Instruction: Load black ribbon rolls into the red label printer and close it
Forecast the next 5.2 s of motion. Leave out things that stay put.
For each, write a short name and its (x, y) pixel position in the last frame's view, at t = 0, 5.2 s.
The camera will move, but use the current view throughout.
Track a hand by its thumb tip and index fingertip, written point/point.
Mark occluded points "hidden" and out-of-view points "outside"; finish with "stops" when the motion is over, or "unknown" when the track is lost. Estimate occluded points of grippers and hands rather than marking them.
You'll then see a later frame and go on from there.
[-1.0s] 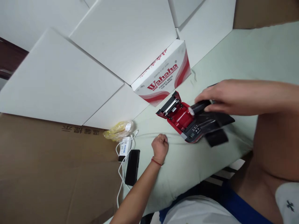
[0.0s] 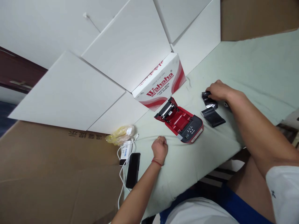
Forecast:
glossy black ribbon roll: (209, 100) (255, 121)
wide black ribbon roll: (227, 105) (234, 110)
left hand: (161, 145)/(166, 145) (175, 142)/(172, 141)
right hand: (209, 96)/(208, 94) (231, 102)/(225, 103)

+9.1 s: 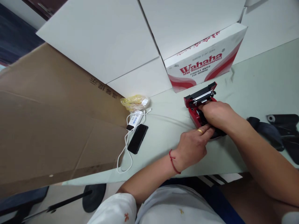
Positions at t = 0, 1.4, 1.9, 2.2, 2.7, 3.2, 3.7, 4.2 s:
red and black label printer: (201, 112) (209, 116) (215, 120) (212, 120) (216, 119) (211, 118) (209, 115) (225, 115)
narrow matte black ribbon roll: hidden (219, 120) (219, 120) hidden hidden hidden (216, 116) outside
left hand: (201, 142)/(218, 130) (182, 107)/(185, 88) (185, 126)/(205, 111) (193, 130)/(205, 119) (206, 129)/(193, 115) (202, 132)/(190, 117) (185, 129)/(180, 122) (179, 133)/(181, 131)

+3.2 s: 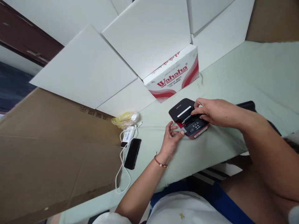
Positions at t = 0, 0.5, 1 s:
narrow matte black ribbon roll: hidden (185, 116) (221, 110)
left hand: (184, 132)/(174, 122) (170, 133)/(166, 128) (169, 139)/(170, 136)
right hand: (203, 116)/(192, 116) (183, 111)/(185, 112) (223, 95)/(223, 96)

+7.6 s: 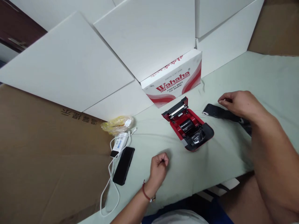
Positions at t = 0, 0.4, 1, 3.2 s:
narrow matte black ribbon roll: (216, 111) (216, 111) (212, 120) hidden
left hand: (164, 166)/(164, 168) (157, 167)/(162, 169) (160, 155)/(166, 156) (175, 144)/(177, 143)
right hand: (222, 101)/(220, 102) (230, 98)/(225, 98) (209, 114)/(203, 112) unknown

